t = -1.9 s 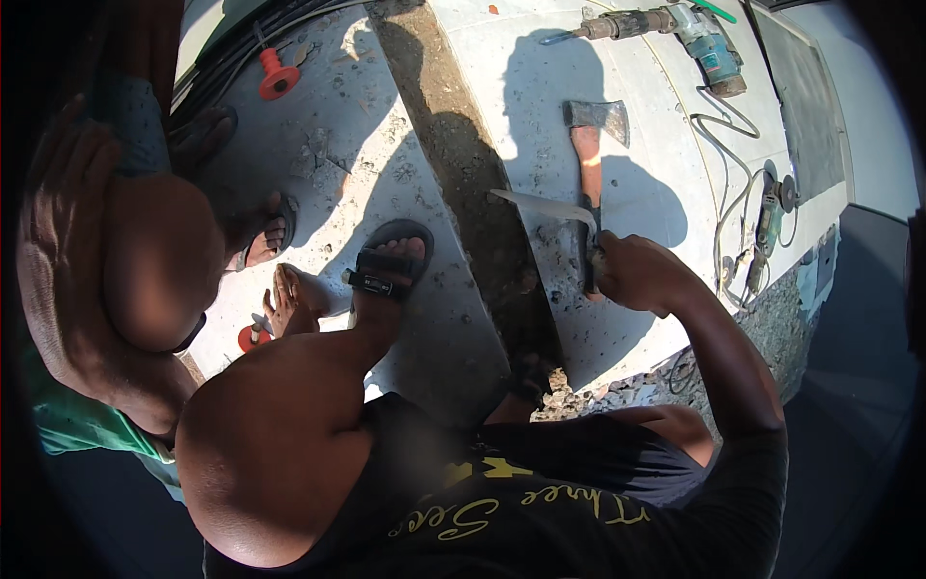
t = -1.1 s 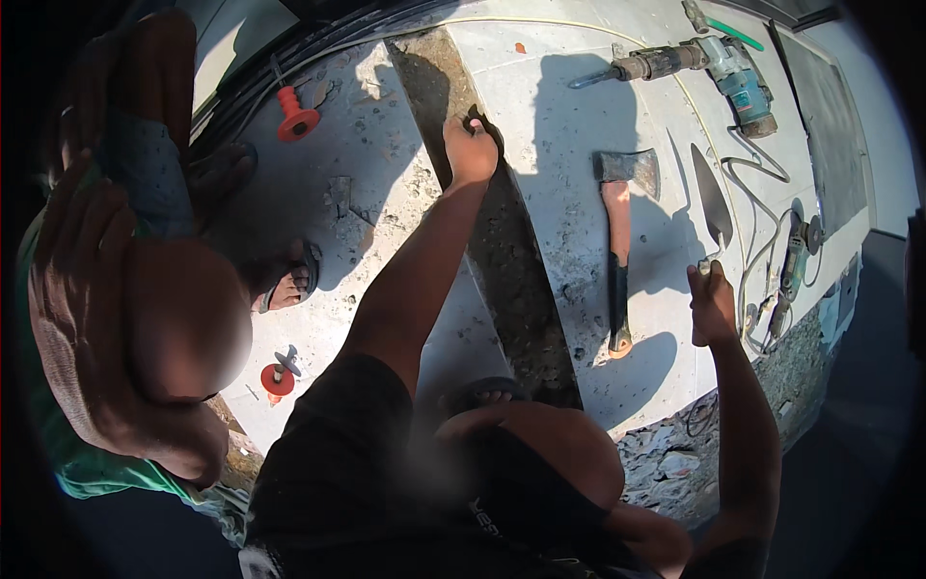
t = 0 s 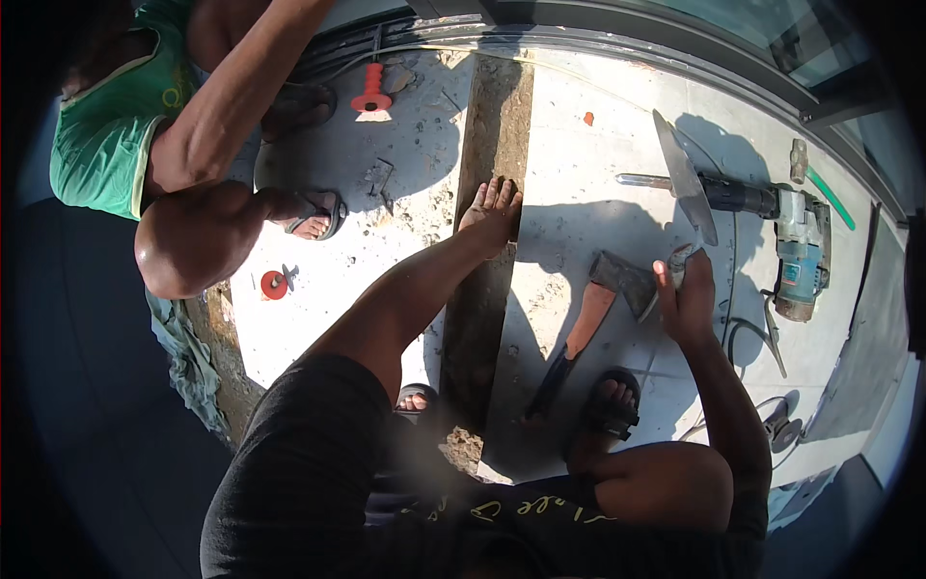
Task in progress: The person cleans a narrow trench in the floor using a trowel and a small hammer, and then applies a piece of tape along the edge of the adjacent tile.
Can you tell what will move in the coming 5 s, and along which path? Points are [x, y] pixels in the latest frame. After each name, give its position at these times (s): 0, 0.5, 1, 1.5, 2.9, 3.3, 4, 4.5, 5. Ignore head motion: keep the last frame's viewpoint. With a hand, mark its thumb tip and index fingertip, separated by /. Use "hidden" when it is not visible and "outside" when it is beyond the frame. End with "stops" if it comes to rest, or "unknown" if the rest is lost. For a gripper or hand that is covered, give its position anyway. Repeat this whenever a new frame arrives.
steel trowel with wooden handle: [694, 207] [551, 115] [557, 108] [541, 133] [460, 463] [509, 150] [487, 240] [465, 477] [478, 215]
left hand: [497, 237]/[512, 201] [509, 319]/[513, 300] [492, 368]/[496, 349] [469, 487]/[472, 475] [420, 497]/[410, 501] [443, 470]/[431, 469] [449, 465]/[438, 462] [429, 474]/[417, 468] [473, 440]/[456, 441]
right hand: [663, 259]/[675, 258] [565, 172]/[574, 150] [572, 164]/[572, 141] [579, 169]/[586, 147] [494, 463]/[488, 445] [558, 153]/[560, 147] [553, 275]/[550, 266] [499, 484]/[509, 472] [505, 218]/[507, 202]

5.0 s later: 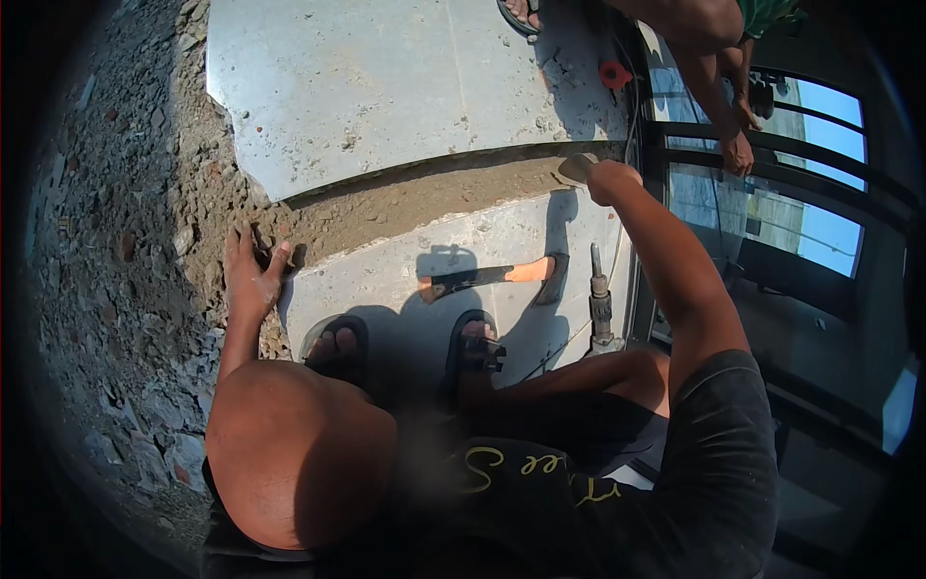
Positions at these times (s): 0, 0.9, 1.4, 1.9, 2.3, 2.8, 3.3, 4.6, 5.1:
steel trowel with wooden handle: [582, 169] [408, 218] [355, 239] [368, 235] [491, 172] [277, 227] [420, 170] [309, 276] [226, 305]
left hand: [280, 246]/[241, 224] [213, 227]/[180, 224] [225, 237]/[208, 225] [216, 230]/[186, 214] [300, 252]/[266, 226] [190, 254]/[175, 244] [190, 256]/[175, 247] [143, 331]/[143, 328] [167, 269]/[157, 257]
right hand: [599, 194]/[595, 189] [461, 254]/[465, 246] [388, 298]/[387, 271] [472, 256]/[447, 226] [511, 179]/[513, 160] [250, 243]/[274, 232] [359, 178]/[387, 191] [267, 306]/[305, 281] [199, 341]/[220, 306]

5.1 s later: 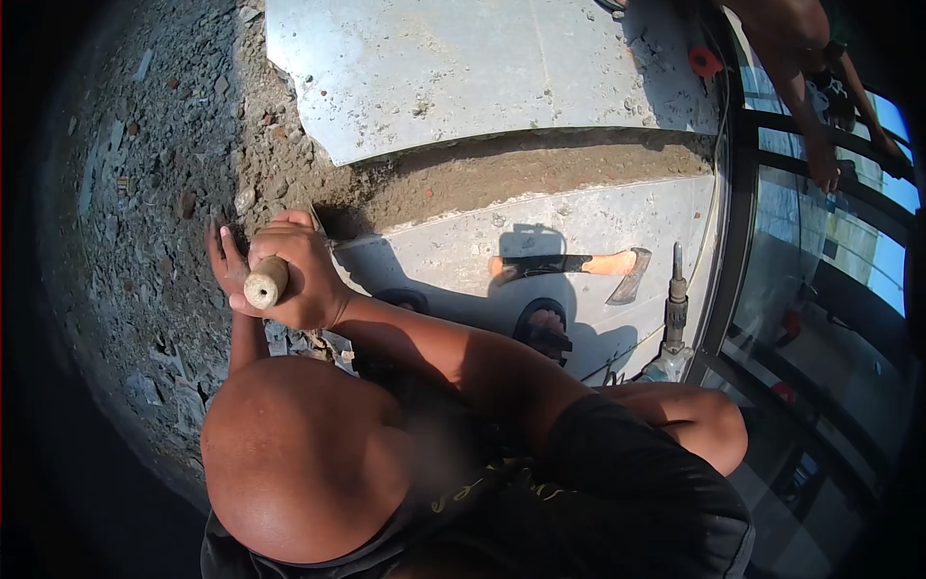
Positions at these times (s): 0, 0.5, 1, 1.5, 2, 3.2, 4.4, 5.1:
steel trowel with wooden handle: [275, 268] [558, 170] [589, 167] [410, 209] [708, 169] [699, 156] [670, 158] [674, 157]
left hand: [227, 228]/[219, 216] [250, 239]/[227, 227] [278, 234]/[233, 216] [254, 215]/[236, 200] [371, 226]/[352, 207] [395, 253]/[385, 227] stops
right hand: [242, 301]/[268, 268] [566, 156]/[571, 155] [559, 175]/[578, 160] [419, 247]/[426, 215] [730, 191]/[733, 186] [691, 189]/[690, 185] [675, 196]/[675, 195] [693, 199]/[691, 199]

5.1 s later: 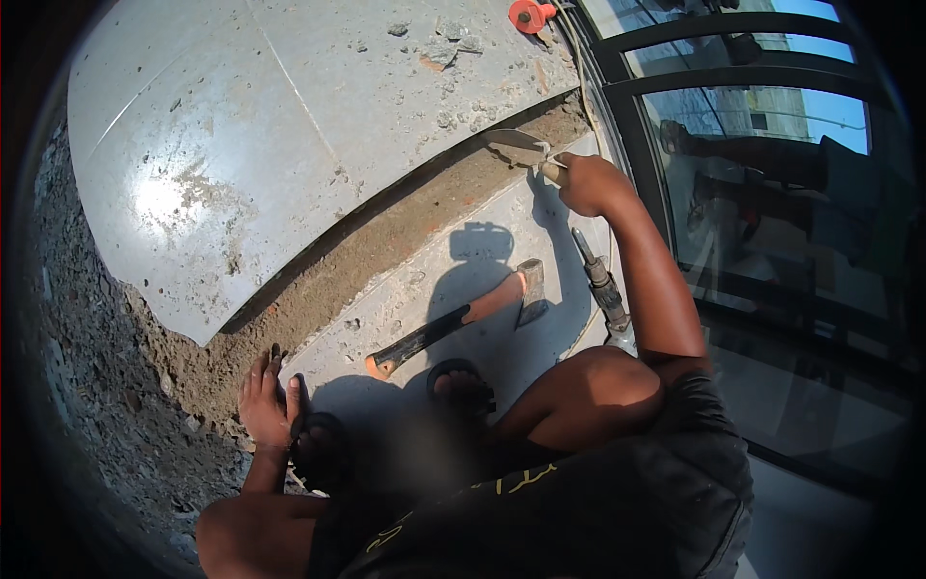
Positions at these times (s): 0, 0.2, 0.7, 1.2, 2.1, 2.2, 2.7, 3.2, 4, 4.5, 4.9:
steel trowel with wooden handle: [531, 146] [572, 136] [555, 141] [541, 146] [522, 146] [522, 148] [552, 140] [568, 116] [554, 141] [559, 153] [526, 157]
right hand: [569, 185]/[570, 182] [580, 168]/[581, 166] [587, 179]/[586, 172] [575, 188]/[573, 177] [560, 193]/[553, 173] [557, 195]/[551, 172] [583, 185]/[581, 176] [601, 152]/[601, 147] [561, 162]/[559, 171] [558, 176]/[561, 190] [550, 200]/[549, 195]

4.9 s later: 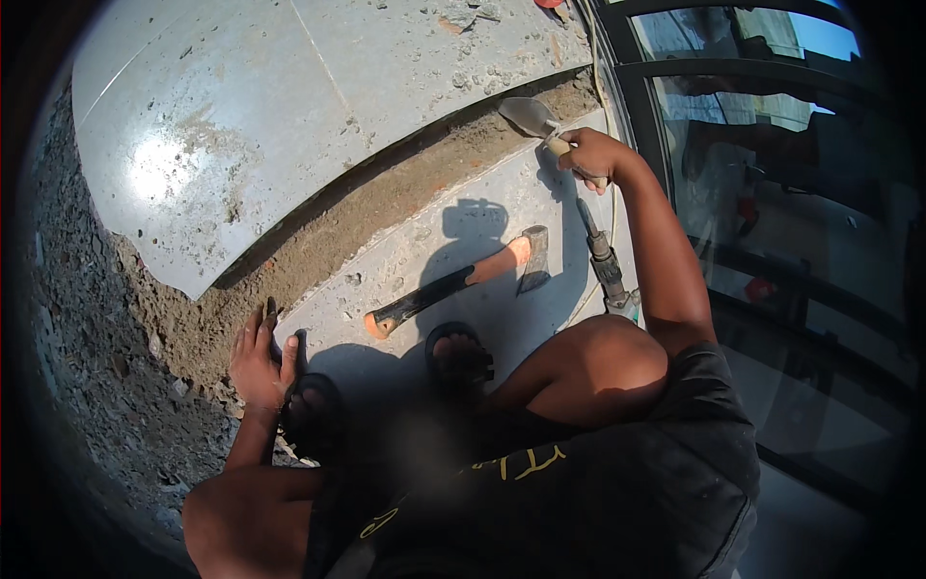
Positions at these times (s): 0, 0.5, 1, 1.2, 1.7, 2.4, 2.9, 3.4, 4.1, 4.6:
steel trowel with wooden handle: [538, 123] [538, 121] [508, 131] [502, 139] [552, 108] [536, 115] [555, 116] [430, 212] [579, 288] [575, 283]
left hand: [290, 339]/[271, 312] [289, 338]/[270, 315] [286, 340]/[268, 315] [290, 339]/[271, 315] [296, 339]/[273, 314] [303, 340]/[276, 315] [304, 338]/[278, 313] [304, 338]/[277, 312] [240, 235]/[222, 183] [264, 93]/[206, 91]
right hand: [560, 166]/[558, 162] [568, 164]/[565, 160] [528, 174]/[532, 175] [551, 176]/[548, 171] [571, 119]/[568, 118] [566, 120]/[563, 119] [586, 125]/[585, 125] [504, 241]/[503, 213] [538, 343]/[546, 353] [444, 275]/[456, 288]

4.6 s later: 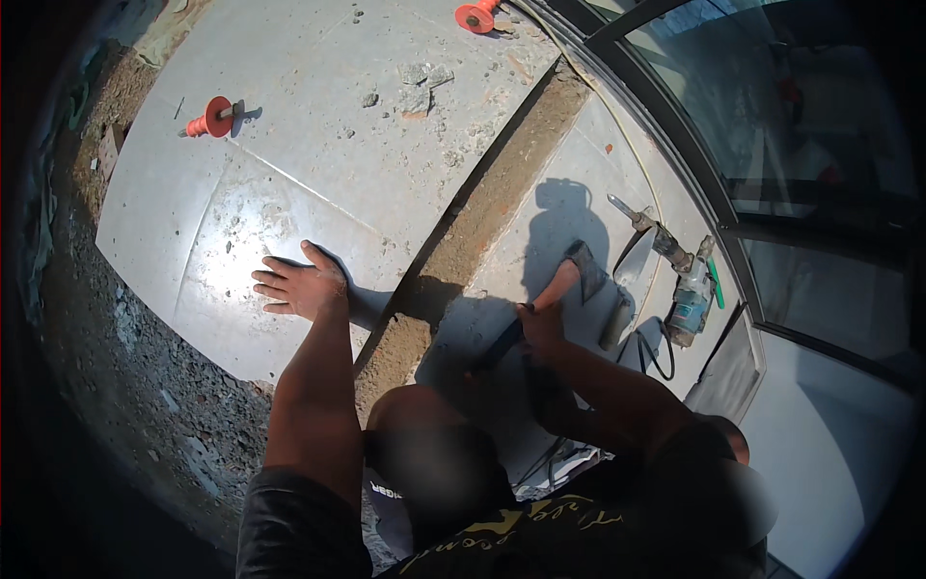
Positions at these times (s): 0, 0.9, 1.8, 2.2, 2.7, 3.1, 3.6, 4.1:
hatchet with orange and black handle: [541, 304] [519, 170] [531, 160] [539, 154] [525, 166] [551, 154] [530, 167] [526, 175]
right hand: [516, 307]/[532, 310] [517, 169]/[513, 188] [544, 153]/[542, 169] [543, 149]/[536, 173] [544, 156]/[532, 183] [553, 151]/[538, 175] [540, 156]/[533, 181] [530, 170]/[518, 192]

